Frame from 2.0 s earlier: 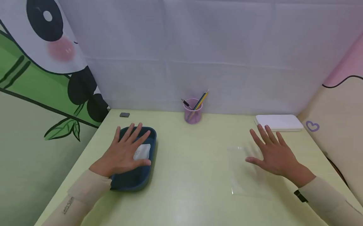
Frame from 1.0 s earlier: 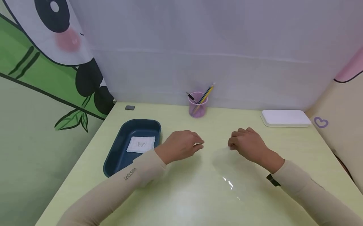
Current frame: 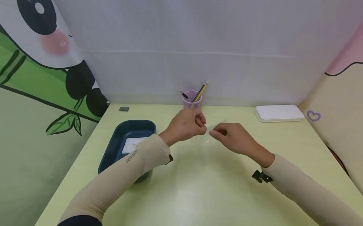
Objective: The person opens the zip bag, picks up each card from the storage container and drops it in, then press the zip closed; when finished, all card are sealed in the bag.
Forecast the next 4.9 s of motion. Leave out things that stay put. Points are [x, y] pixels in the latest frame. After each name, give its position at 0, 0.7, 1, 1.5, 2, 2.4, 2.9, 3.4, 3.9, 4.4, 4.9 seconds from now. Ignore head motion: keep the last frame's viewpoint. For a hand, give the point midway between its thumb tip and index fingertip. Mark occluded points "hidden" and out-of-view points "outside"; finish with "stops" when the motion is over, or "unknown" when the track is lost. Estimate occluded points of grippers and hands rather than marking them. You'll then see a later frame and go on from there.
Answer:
clear plastic zip bag: [212, 142] [211, 132] [213, 133] [213, 133] [214, 133] [214, 133] [213, 137] [209, 144] [210, 143] stops
left hand: [198, 128] [202, 128] [200, 132] [197, 129] [201, 131] [203, 128] [195, 131] [199, 142] stops
right hand: [207, 135] [208, 127] [212, 130] [215, 132] [216, 127] [210, 129] [219, 131] [208, 139] [205, 149] [207, 146] [202, 143]

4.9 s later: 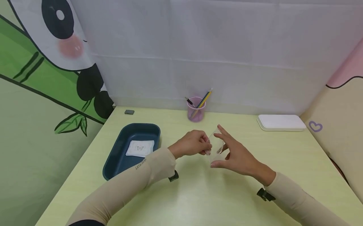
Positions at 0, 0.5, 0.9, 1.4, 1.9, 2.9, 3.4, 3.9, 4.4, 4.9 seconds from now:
clear plastic zip bag: [216, 147] [214, 147] [213, 149] [218, 151] [219, 152] [222, 151] [221, 148] [209, 152] [212, 152] [212, 152]
left hand: [204, 146] [200, 146] [198, 147] [186, 143] [148, 145] [139, 146] [139, 149] [186, 156] [193, 151] [192, 150]
right hand: [207, 146] [212, 152] [213, 152] [210, 142] [211, 140] [210, 140] [209, 141] [201, 144] [209, 145] [208, 144]

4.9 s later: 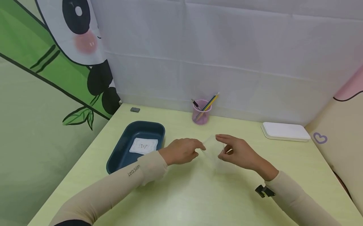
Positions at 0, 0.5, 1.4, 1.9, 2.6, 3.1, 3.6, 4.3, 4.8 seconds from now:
clear plastic zip bag: [216, 154] [220, 155] [227, 156] [229, 155] [230, 154] [230, 154] [229, 155] [229, 156] [225, 158]
white card with handwriting: [144, 146] [144, 146] [147, 147] [147, 147] [146, 136] [161, 133] [190, 138] [214, 146] [214, 149]
left hand: [196, 152] [164, 134] [139, 146] [134, 148] [136, 141] [153, 135] [181, 138] [203, 146] [202, 146]
right hand: [212, 146] [213, 147] [219, 147] [222, 145] [223, 144] [223, 145] [221, 146] [220, 147] [215, 149]

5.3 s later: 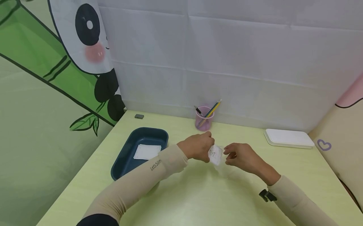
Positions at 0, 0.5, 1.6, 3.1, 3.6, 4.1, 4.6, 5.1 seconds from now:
clear plastic zip bag: [227, 165] [228, 166] [231, 162] [233, 160] [234, 159] stops
white card with handwriting: [215, 154] [216, 153] [221, 153] [228, 155] [229, 155] [230, 154] stops
left hand: [204, 153] [204, 153] [207, 158] [153, 143] [146, 152] [142, 156] stops
right hand: [219, 157] [221, 160] [224, 156] [221, 148] [221, 147] [224, 147] stops

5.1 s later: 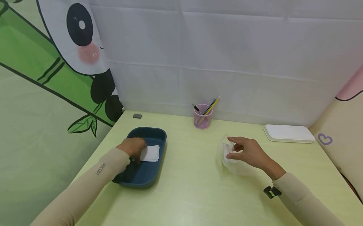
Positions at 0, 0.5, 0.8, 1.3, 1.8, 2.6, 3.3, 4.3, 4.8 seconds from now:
plain white card: [148, 153] [150, 147] [152, 138] [166, 138] [181, 139] [214, 146] [222, 150] [226, 156] [228, 156]
left hand: [137, 156] [140, 147] [142, 138] [156, 139] [171, 139] [203, 145] [209, 151] [211, 156] [201, 148]

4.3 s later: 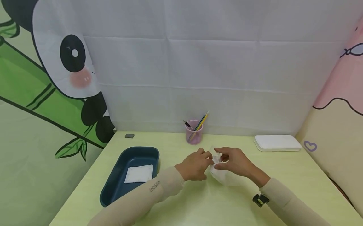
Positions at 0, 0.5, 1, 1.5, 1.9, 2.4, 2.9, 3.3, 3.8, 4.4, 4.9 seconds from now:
plain white card: [139, 174] [139, 174] [139, 174] [144, 174] [143, 175] [143, 174] [142, 172] [141, 171] [140, 167] [148, 160] [160, 161]
left hand: [203, 169] [192, 161] [153, 157] [136, 176] [133, 178] [132, 177] [131, 176] [131, 174] [131, 170] [137, 163] [150, 163]

